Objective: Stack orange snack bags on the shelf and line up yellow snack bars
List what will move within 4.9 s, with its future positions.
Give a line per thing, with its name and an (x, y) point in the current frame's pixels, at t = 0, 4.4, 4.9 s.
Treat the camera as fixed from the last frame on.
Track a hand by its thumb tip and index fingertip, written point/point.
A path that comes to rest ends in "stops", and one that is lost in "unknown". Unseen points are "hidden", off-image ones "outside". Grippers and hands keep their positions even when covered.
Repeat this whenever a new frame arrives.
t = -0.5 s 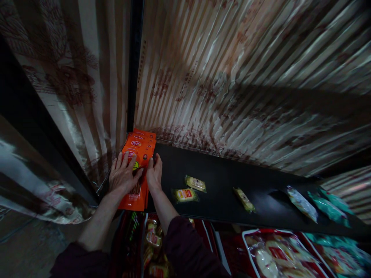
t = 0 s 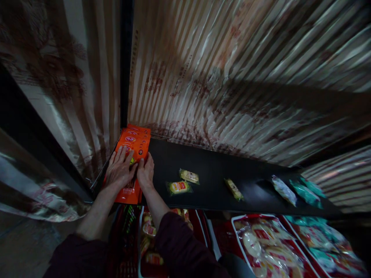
left hand: (135, 163)/(132, 152) (147, 237)/(148, 228) (167, 239)/(165, 225)

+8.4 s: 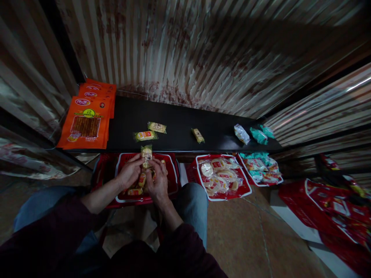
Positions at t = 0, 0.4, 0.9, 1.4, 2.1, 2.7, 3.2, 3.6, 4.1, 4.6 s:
yellow snack bar with red label: (147, 157) (150, 153) (149, 145) (144, 129) (133, 98) (125, 91) (124, 91) (123, 91) (121, 89) (120, 85)
left hand: (146, 160)/(147, 154) (146, 154)/(150, 151) (141, 147)/(148, 142) (140, 134)/(143, 125) (132, 106)/(134, 102) (127, 94)/(130, 96) (126, 94)/(131, 96) (126, 95)/(129, 96) (119, 98)/(121, 95) (97, 105)/(90, 99)
right hand: (149, 170)/(148, 161) (152, 165)/(152, 159) (145, 155)/(152, 150) (144, 136)/(146, 129) (133, 105)/(135, 103) (128, 96)/(127, 96) (128, 98)/(127, 96) (128, 98)/(127, 97) (126, 97)/(125, 95) (113, 95)/(112, 96)

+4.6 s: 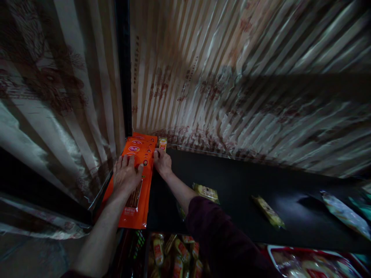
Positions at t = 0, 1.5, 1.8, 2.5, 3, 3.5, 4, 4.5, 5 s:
left hand: (140, 165)/(133, 156) (139, 163)/(131, 155) (139, 162)/(131, 155) (137, 163)/(129, 156) (136, 163)/(128, 155) (136, 164)/(128, 156) (134, 163)/(126, 157) (133, 168)/(124, 159) (133, 167)/(126, 160)
right hand: (155, 152)/(153, 151) (146, 142)/(144, 140) (147, 142)/(145, 142) (150, 146)/(151, 144) (148, 148)/(147, 146) (148, 147)/(149, 145) (156, 152)/(156, 144) (146, 173)/(154, 164) (141, 172)/(153, 161)

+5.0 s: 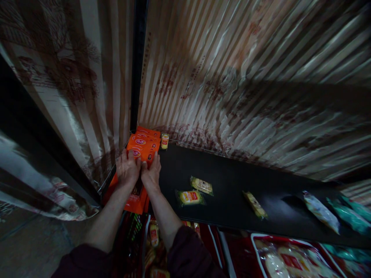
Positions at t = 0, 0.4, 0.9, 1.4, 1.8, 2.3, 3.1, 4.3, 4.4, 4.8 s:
yellow snack bar with red label: (190, 198) (190, 198) (190, 198) (190, 198) (190, 198) (190, 198) (202, 210) (191, 202) stops
left hand: (138, 158)/(132, 151) (138, 158)/(133, 152) (138, 157)/(134, 150) (141, 156)/(135, 149) (141, 155)/(134, 147) (139, 156)/(135, 150) (191, 229)/(197, 216) (170, 270)/(170, 262) (171, 271)/(170, 259) (173, 263)/(173, 253)
right hand: (146, 163)/(156, 154) (148, 172)/(157, 161) (147, 169)/(156, 160) (152, 155)/(157, 150) (151, 155)/(157, 150) (153, 157)/(158, 153) (198, 243)/(192, 220) (172, 268)/(173, 268) unknown

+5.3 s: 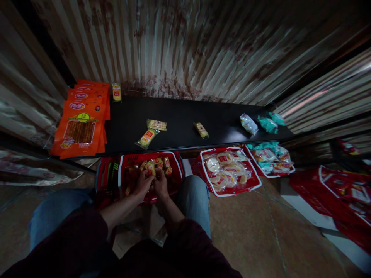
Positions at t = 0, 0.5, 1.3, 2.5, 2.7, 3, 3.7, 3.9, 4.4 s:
yellow snack bar with red label: (151, 170) (150, 169) (139, 158) (136, 164) (136, 164) (139, 165) (149, 165) (149, 162) (138, 139)
left hand: (152, 176)/(151, 171) (146, 175)/(146, 172) (136, 168)/(136, 163) (135, 165)/(141, 163) (135, 165)/(142, 162) (138, 167)/(140, 163) (142, 169)/(142, 166) (143, 168)/(141, 167) (136, 142)/(133, 142)
right hand: (152, 176)/(153, 170) (152, 178)/(154, 170) (138, 175)/(139, 164) (135, 179)/(136, 171) (140, 179)/(137, 170) (145, 178)/(142, 168) (146, 176)/(151, 165) (147, 174)/(151, 166) (140, 148)/(140, 139)

